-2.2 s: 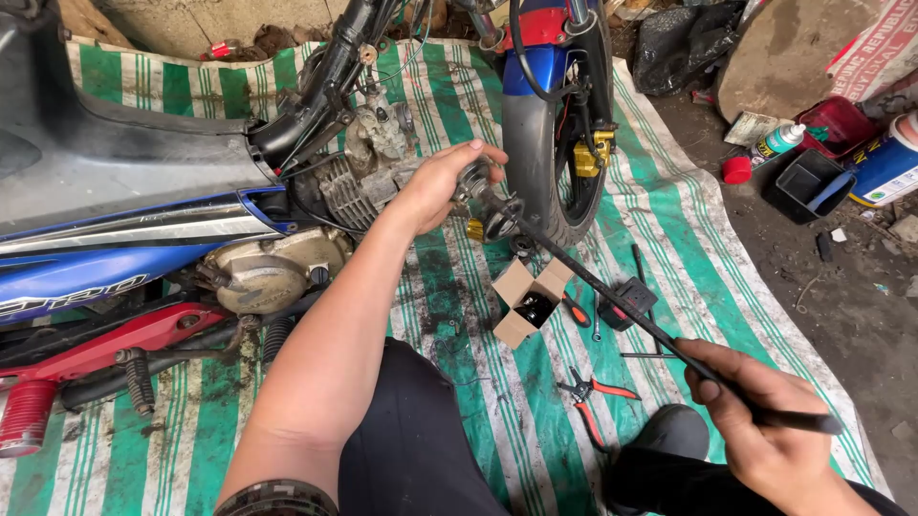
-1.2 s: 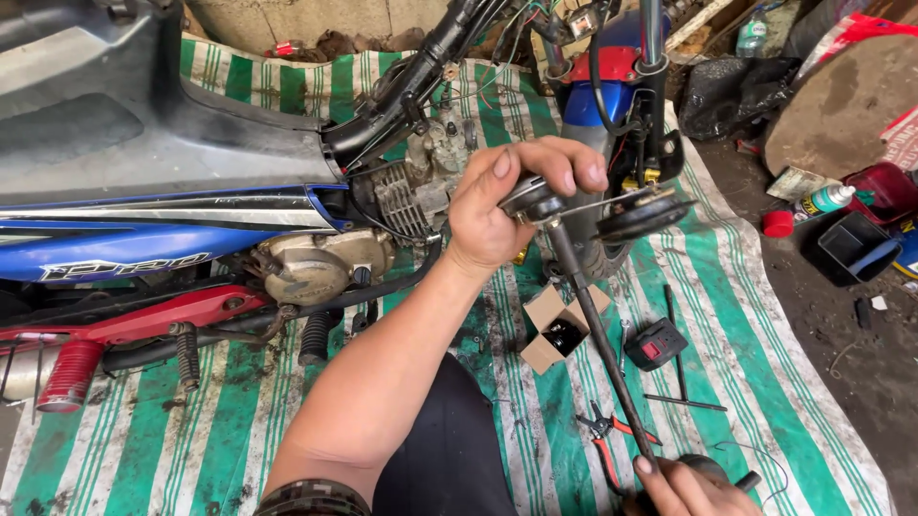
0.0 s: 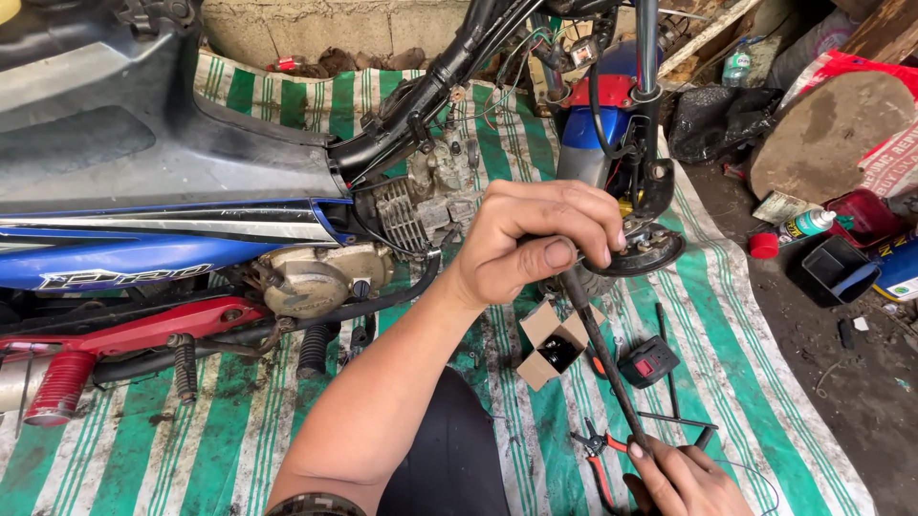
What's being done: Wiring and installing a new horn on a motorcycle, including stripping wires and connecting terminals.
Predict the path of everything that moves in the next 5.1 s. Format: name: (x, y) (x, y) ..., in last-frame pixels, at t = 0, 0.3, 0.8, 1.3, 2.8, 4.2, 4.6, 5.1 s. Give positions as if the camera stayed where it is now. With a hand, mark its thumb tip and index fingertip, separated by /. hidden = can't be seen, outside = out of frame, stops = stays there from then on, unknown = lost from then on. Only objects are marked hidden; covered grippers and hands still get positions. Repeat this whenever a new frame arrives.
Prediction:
chrome and black twin horn assembly on a bracket: (617, 247) (611, 245) (547, 198) (545, 258) (555, 270) (589, 255) (599, 255) (596, 285)
black T-handle socket wrench: (614, 381) (612, 378) (622, 351) (695, 366) (704, 360) (704, 447) stops
left hand: (578, 256)/(601, 266) (572, 252)/(602, 255) (511, 141)/(555, 170) (549, 202)/(558, 224) (554, 218)/(561, 230) (554, 171)/(584, 205) (564, 203)/(578, 214) (562, 206)/(558, 217)
right hand: (631, 477)/(633, 446) (629, 479)/(630, 443) (680, 464)/(679, 418) (764, 401)/(748, 388) (817, 371)/(777, 394) (720, 488)/(696, 464) (672, 308)/(660, 228) (643, 276)/(602, 289)

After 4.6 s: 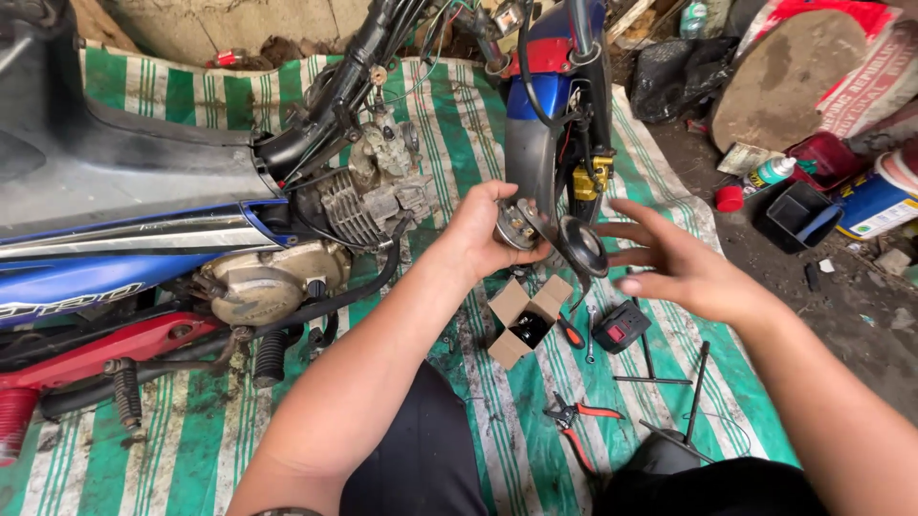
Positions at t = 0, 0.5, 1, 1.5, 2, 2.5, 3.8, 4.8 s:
chrome and black twin horn assembly on a bracket: (552, 238) (548, 272) (557, 289) (510, 298) (481, 258) (458, 215) (456, 102) (442, 97)
left hand: (511, 186)/(527, 197) (503, 192)/(507, 201) (503, 233)/(522, 207) (481, 211)/(497, 223) (453, 185)/(463, 198) (417, 148)/(438, 163) (421, 156)/(422, 152) (408, 159)/(406, 149)
right hand: (627, 290)/(611, 204) (592, 260)/(554, 275) (636, 266)/(564, 283) (547, 293)/(519, 284) (498, 251)/(481, 252) (475, 212)/(458, 211) (470, 79)/(463, 100) (469, 64)/(452, 95)

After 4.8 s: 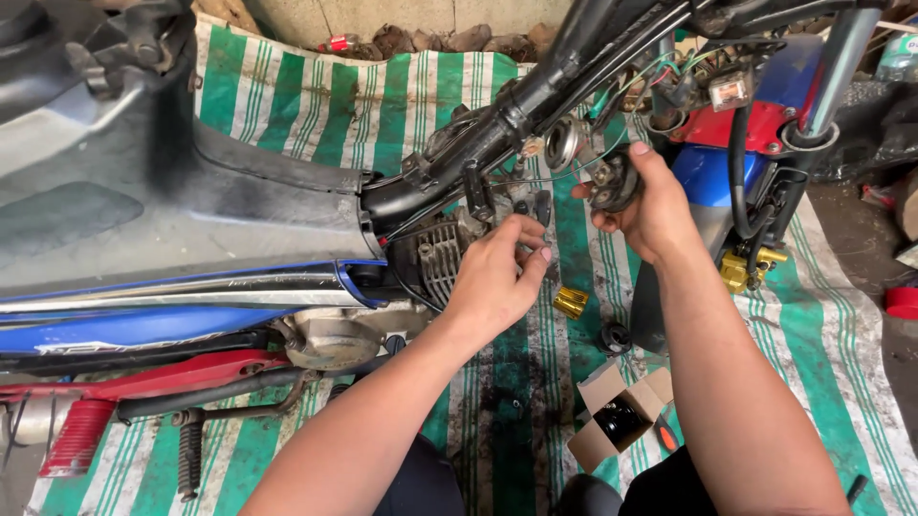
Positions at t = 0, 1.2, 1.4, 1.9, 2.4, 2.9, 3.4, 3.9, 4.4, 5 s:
chrome and black twin horn assembly on a bracket: (592, 168) (596, 173) (599, 180) (627, 214) (641, 252) (583, 318) (579, 311) (577, 304) (621, 290) (644, 295)
left hand: (540, 253)/(538, 234) (536, 254)/(536, 238) (535, 253)/(535, 235) (540, 265)/(540, 247) (545, 289)/(541, 266) (582, 299)/(551, 244) (575, 292)/(551, 242) (567, 274)/(557, 239) (613, 267)/(601, 231) (635, 276)/(635, 220)
right hand: (644, 138)/(605, 165) (651, 148)/(610, 179) (653, 160)/(615, 186) (659, 206)/(639, 199) (683, 263)/(654, 243) (613, 337)/(595, 317) (611, 330)/(590, 309) (638, 257)/(635, 225) (610, 164)/(618, 135) (613, 123)/(606, 108)

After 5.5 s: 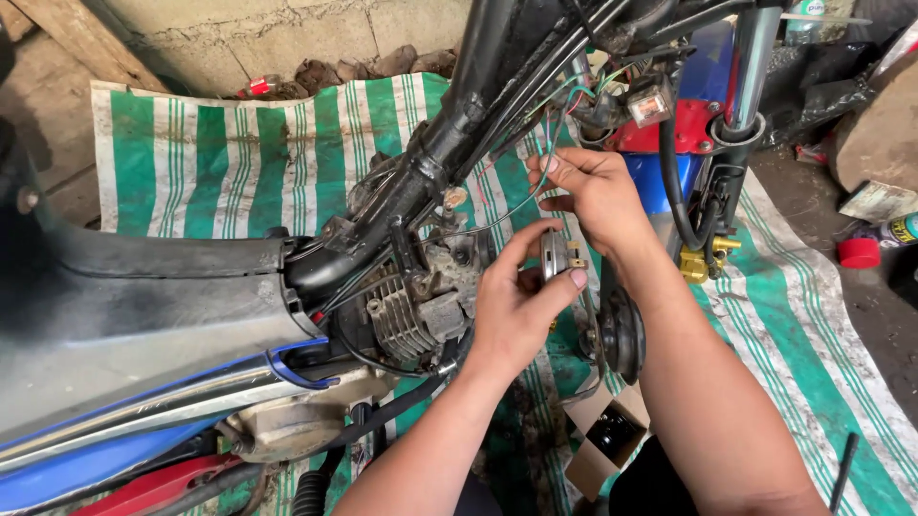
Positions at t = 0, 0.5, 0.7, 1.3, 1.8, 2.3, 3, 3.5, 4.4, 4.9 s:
chrome and black twin horn assembly on a bracket: (591, 301) (580, 362) (597, 350) (569, 295) (565, 296) (575, 302) (547, 266) (560, 278) (549, 293) (553, 288)
bunch of thin green and red wires with connectors: (546, 151) (547, 157) (544, 142) (536, 129) (524, 127) (533, 129) (543, 128) (533, 126) stops
left hand: (579, 275)/(560, 227) (568, 326)/(547, 262) (588, 320)/(564, 252) (556, 273)/(544, 218) (556, 279)/(553, 220) (574, 288)/(560, 228) (532, 239)/(506, 203) (551, 251)/(526, 211) (544, 265)/(531, 220) (541, 269)/(537, 217)
right hand: (546, 158)/(535, 163) (559, 156)/(555, 153) (551, 156)/(555, 137) (536, 117)/(540, 109) (543, 122)/(540, 116) (530, 122)/(528, 125) (548, 143)/(543, 132) (527, 137)/(522, 132) (514, 150)/(521, 121) (495, 132)/(497, 114)

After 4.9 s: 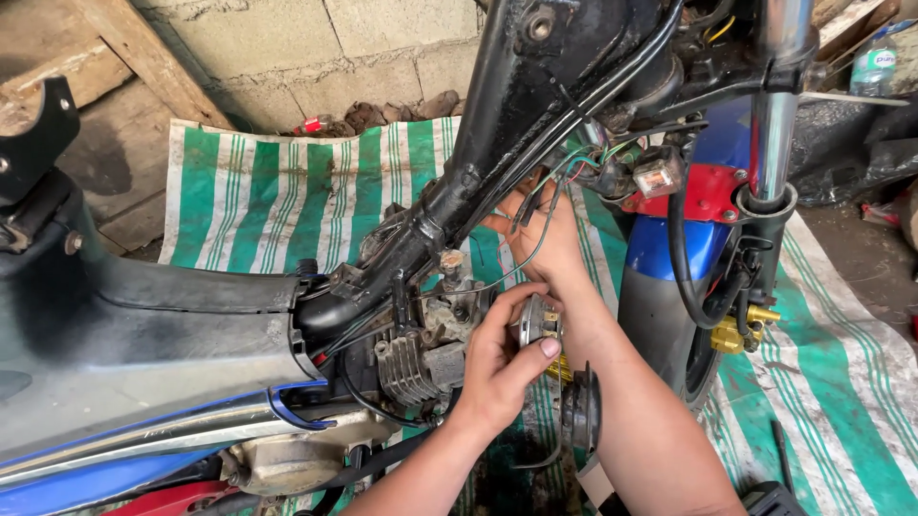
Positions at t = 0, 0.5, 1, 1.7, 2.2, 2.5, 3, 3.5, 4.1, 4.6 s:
chrome and black twin horn assembly on a bracket: (561, 373) (563, 373) (595, 388) (610, 411) (590, 435) (586, 443) (584, 455) stops
left hand: (548, 349)/(548, 290) (551, 354)/(548, 292) (591, 368)/(573, 307) (609, 391)/(600, 325) (597, 415)/(599, 339) (594, 428)/(593, 349) (598, 447)/(601, 363) (598, 439)/(601, 356) (599, 444)/(603, 356) (594, 447)/(599, 357)
right hand: (510, 193)/(514, 174) (519, 187)/(526, 172) (540, 205)/(553, 186) (561, 218)/(550, 174) (501, 262)/(487, 254) (505, 259)/(482, 256) (508, 234)/(499, 225) (506, 248)/(504, 234) (509, 251)/(519, 239) (555, 271)/(523, 243)

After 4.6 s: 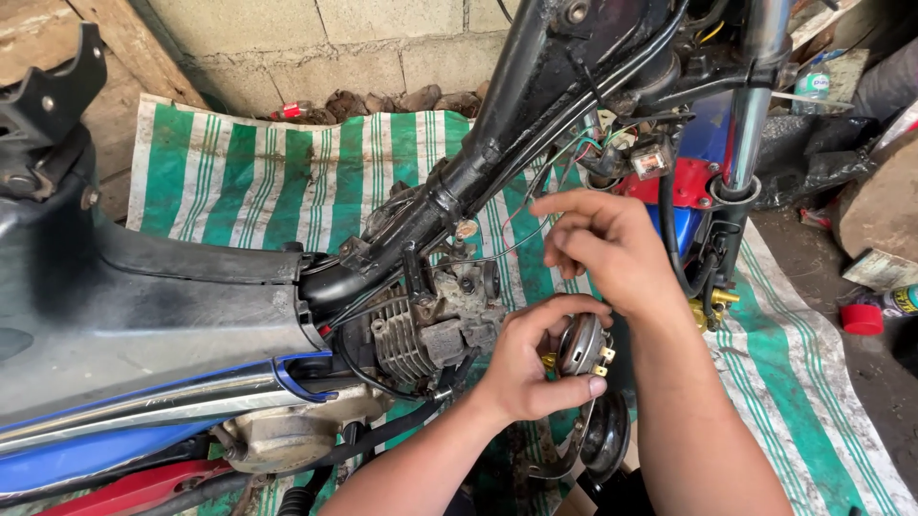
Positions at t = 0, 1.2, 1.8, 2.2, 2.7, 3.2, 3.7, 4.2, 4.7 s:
chrome and black twin horn assembly on a bracket: (592, 397) (583, 356) (567, 356) (563, 353) (568, 358) (568, 350) (553, 344) stops
small clear-cased relay: (651, 161) (651, 161) (651, 161) (651, 161) (651, 161) (655, 151) (697, 134) (685, 140) (673, 151)
left hand: (606, 392)/(608, 315) (581, 343)/(572, 280) (572, 337)/(555, 278) (569, 338)/(560, 278) (573, 339)/(565, 278) (570, 332)/(561, 274) (560, 321)/(548, 262) (566, 323)/(554, 265) (575, 329)/(553, 268)
right hand: (564, 242)/(536, 216) (670, 226)/(651, 225) (570, 236)/(563, 219) (619, 224)/(624, 206) (598, 239)/(632, 170) (649, 175)/(673, 129) (698, 158)/(703, 119) (682, 166)/(697, 120) (598, 268)/(553, 263)

